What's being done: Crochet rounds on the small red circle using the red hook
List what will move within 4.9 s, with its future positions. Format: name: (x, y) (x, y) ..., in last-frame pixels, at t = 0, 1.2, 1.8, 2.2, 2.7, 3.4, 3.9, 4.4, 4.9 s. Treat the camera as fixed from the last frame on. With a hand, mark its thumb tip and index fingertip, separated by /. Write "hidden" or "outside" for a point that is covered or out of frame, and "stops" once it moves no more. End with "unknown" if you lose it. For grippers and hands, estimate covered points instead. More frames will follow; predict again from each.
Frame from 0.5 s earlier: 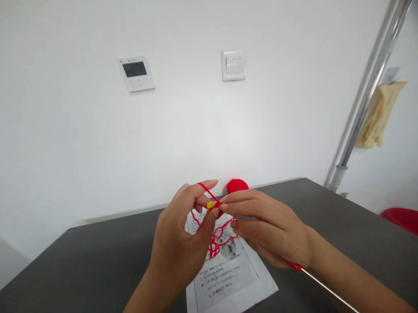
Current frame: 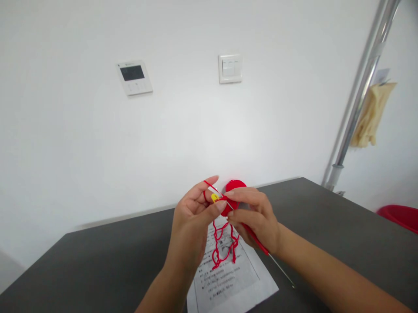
red-handled metal crochet hook: (255, 238) (266, 197) (257, 236) (261, 232) (255, 234) (258, 231) (261, 228) (271, 209) (267, 204)
small red crocheted circle with yellow stitch marker: (225, 207) (211, 201) (213, 210) (214, 207) (214, 209) (216, 218) (203, 216) (199, 222) (211, 216)
left hand: (227, 200)/(217, 178) (208, 195)/(209, 179) (215, 203)/(215, 184) (217, 207)/(215, 182) (214, 200)/(214, 177) (221, 215)/(226, 189) (212, 209)/(216, 186) (206, 217)/(215, 197) (218, 211)/(220, 194)
right hand: (230, 217)/(225, 218) (234, 197)/(231, 198) (227, 221)/(218, 215) (229, 217)/(219, 214) (226, 215)/(216, 215) (221, 220)/(218, 217) (227, 224)/(219, 222) (245, 216)/(238, 214) (247, 205)/(238, 206)

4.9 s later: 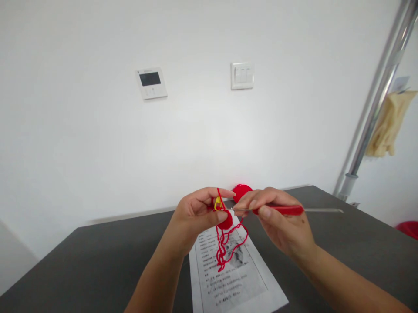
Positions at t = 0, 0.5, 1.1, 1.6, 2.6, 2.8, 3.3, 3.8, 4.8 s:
red-handled metal crochet hook: (283, 210) (290, 231) (284, 248) (286, 218) (287, 224) (281, 236) (268, 238) (257, 232) (268, 195)
small red crocheted circle with yellow stitch marker: (225, 219) (228, 215) (232, 219) (227, 224) (225, 224) (224, 219) (227, 214) (231, 204) (225, 209)
left hand: (232, 214)/(232, 197) (228, 203)/(230, 196) (235, 214)/(234, 200) (229, 215)/(231, 205) (224, 216)/(231, 204) (220, 212)/(224, 198) (225, 205)/(225, 189) (230, 198)/(226, 183) (226, 203)/(227, 194)
right hand: (262, 210)/(253, 210) (259, 223)/(243, 224) (252, 232)/(238, 228) (261, 223)/(250, 225) (251, 223)/(248, 232) (247, 229)/(241, 233) (234, 220)/(229, 214) (235, 211)/(230, 210) (246, 196)/(242, 199)

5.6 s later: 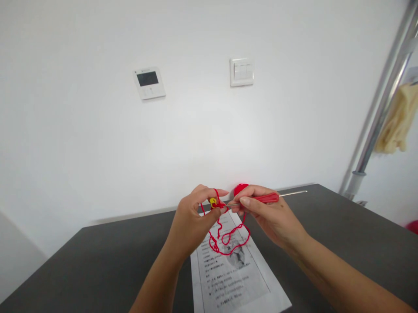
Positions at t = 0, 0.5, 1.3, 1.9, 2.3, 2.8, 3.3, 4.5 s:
red-handled metal crochet hook: (265, 199) (266, 206) (280, 233) (263, 234) (266, 229) (270, 228) (281, 236) (282, 220)
small red crocheted circle with yellow stitch marker: (221, 209) (225, 216) (229, 214) (228, 206) (229, 212) (220, 218) (205, 221) (226, 214)
left hand: (222, 205)/(227, 197) (233, 215)/(232, 197) (236, 208)/(233, 195) (227, 202)/(223, 184) (237, 211)/(236, 194) (229, 214)/(233, 198) (214, 217)/(226, 204) (235, 212)/(234, 189)
right hand: (240, 197)/(237, 202) (243, 203)/(237, 204) (248, 219)/(236, 221) (237, 215)/(229, 212) (237, 213)/(233, 214) (239, 223)/(229, 218) (247, 234)/(235, 234) (250, 211)/(248, 210)

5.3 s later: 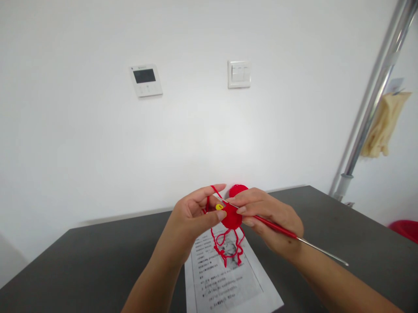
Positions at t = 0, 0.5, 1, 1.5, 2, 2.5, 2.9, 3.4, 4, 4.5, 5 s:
red-handled metal crochet hook: (277, 227) (277, 218) (277, 212) (287, 218) (285, 232) (278, 255) (289, 242) (293, 239) (295, 232) (292, 235) (289, 244)
small red crocheted circle with yellow stitch marker: (231, 217) (225, 217) (223, 223) (224, 229) (222, 219) (218, 216) (221, 217) (217, 223) (219, 224) (217, 226) (217, 220)
left hand: (229, 211)/(227, 187) (226, 208)/(226, 189) (227, 216)/(224, 194) (228, 218)/(229, 201) (218, 209)/(219, 192) (211, 208)/(213, 191) (218, 207)/(215, 189) (218, 210)/(218, 192) (218, 214)/(220, 190) (219, 214)/(220, 193) (217, 208)/(219, 190)
right hand: (245, 218)/(235, 217) (245, 215)/(240, 212) (253, 217)/(245, 214) (257, 225)/(249, 230) (248, 224)/(237, 232) (241, 235)/(230, 233) (249, 229)/(239, 232) (255, 234)/(244, 242) (255, 223)/(245, 230) (257, 236)/(244, 241) (247, 231)/(239, 238)

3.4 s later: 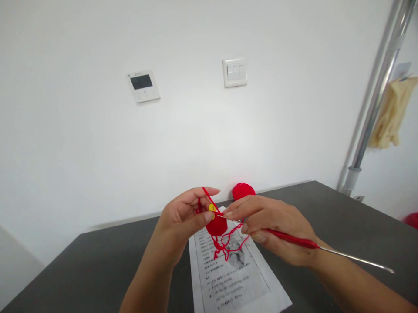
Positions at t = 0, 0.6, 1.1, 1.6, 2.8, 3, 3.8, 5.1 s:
red-handled metal crochet hook: (293, 239) (294, 232) (291, 234) (289, 244) (291, 237) (287, 245) (288, 233) (280, 265)
small red crocheted circle with yellow stitch marker: (217, 224) (219, 225) (217, 228) (217, 222) (216, 226) (218, 226) (220, 226) (217, 215)
right hand: (254, 235)/(244, 243) (254, 224)/(244, 231) (257, 237)/(244, 243) (247, 231)/(238, 239) (252, 231)/(245, 240) (250, 233)/(239, 236) (252, 234)/(244, 238) (237, 230)/(224, 223)

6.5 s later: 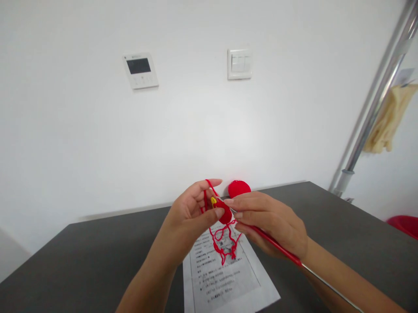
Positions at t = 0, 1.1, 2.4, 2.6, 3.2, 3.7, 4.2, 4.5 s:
red-handled metal crochet hook: (278, 246) (273, 245) (266, 232) (268, 238) (278, 238) (278, 234) (280, 242) (283, 224)
small red crocheted circle with yellow stitch marker: (223, 212) (223, 224) (223, 214) (224, 216) (223, 211) (228, 216) (226, 219) (220, 219)
left hand: (229, 209)/(223, 184) (235, 227)/(227, 183) (238, 208)/(225, 190) (235, 202)/(226, 183) (226, 205)/(222, 183) (226, 207)/(222, 185) (228, 211)/(222, 186) (222, 209)/(220, 187)
right hand: (237, 226)/(233, 223) (238, 226)/(231, 227) (231, 218)/(232, 219) (233, 222)/(234, 223) (241, 218)/(233, 220) (241, 218)/(234, 220) (243, 225)/(235, 225) (247, 222)/(240, 224)

